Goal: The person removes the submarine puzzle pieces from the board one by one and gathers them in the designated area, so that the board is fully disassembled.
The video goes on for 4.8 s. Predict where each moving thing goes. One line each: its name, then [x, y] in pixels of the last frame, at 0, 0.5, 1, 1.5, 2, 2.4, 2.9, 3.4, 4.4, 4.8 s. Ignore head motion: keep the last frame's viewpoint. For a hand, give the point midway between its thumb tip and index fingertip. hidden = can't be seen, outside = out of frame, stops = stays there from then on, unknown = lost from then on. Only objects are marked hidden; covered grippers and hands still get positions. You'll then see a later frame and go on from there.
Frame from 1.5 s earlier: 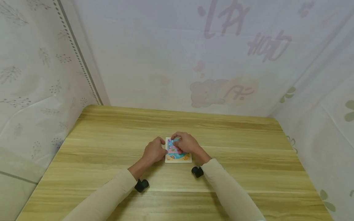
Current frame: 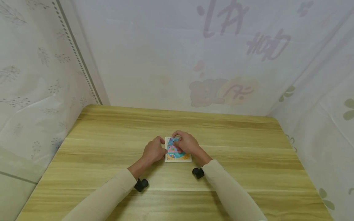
blue corner puzzle piece with purple mark: [172, 141] [182, 136] [205, 133] stops
right hand: [168, 142] [179, 136] [202, 132] [202, 130] [202, 130] [196, 125] [179, 137] [175, 144] stops

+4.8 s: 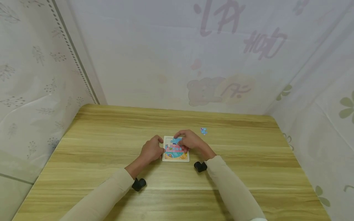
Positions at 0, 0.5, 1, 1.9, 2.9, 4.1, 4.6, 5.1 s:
blue edge puzzle piece with dark spot: [175, 141] [175, 141] [175, 141] [176, 140] [177, 138] [216, 129] stops
right hand: [172, 142] [173, 142] [171, 142] [171, 139] [174, 139] [216, 131] stops

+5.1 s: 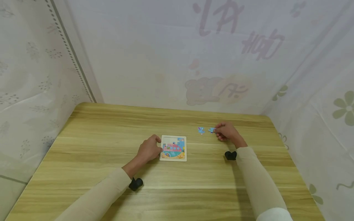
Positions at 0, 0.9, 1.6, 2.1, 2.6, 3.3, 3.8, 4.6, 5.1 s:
light blue corner puzzle piece: [181, 141] [181, 141] [181, 141] [181, 140] [182, 140] [188, 135] [210, 127] [227, 132] [226, 132]
right hand: [211, 130] [194, 127] [176, 142] [176, 143] [178, 142] [184, 139] [206, 128] [225, 130] [224, 132]

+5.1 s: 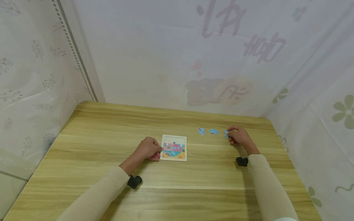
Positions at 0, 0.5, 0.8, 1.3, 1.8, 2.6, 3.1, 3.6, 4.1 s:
right hand: [225, 133] [219, 129] [199, 129] [173, 139] [165, 147] stops

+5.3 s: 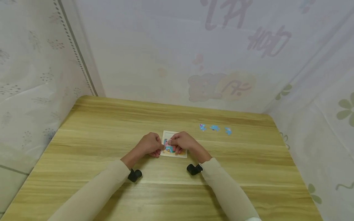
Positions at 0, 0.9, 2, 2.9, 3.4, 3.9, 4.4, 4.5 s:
pink and blue edge puzzle piece: [167, 143] [168, 143] [203, 137] stops
right hand: [165, 144] [166, 144] [201, 138] [202, 138] [188, 135] [173, 141] stops

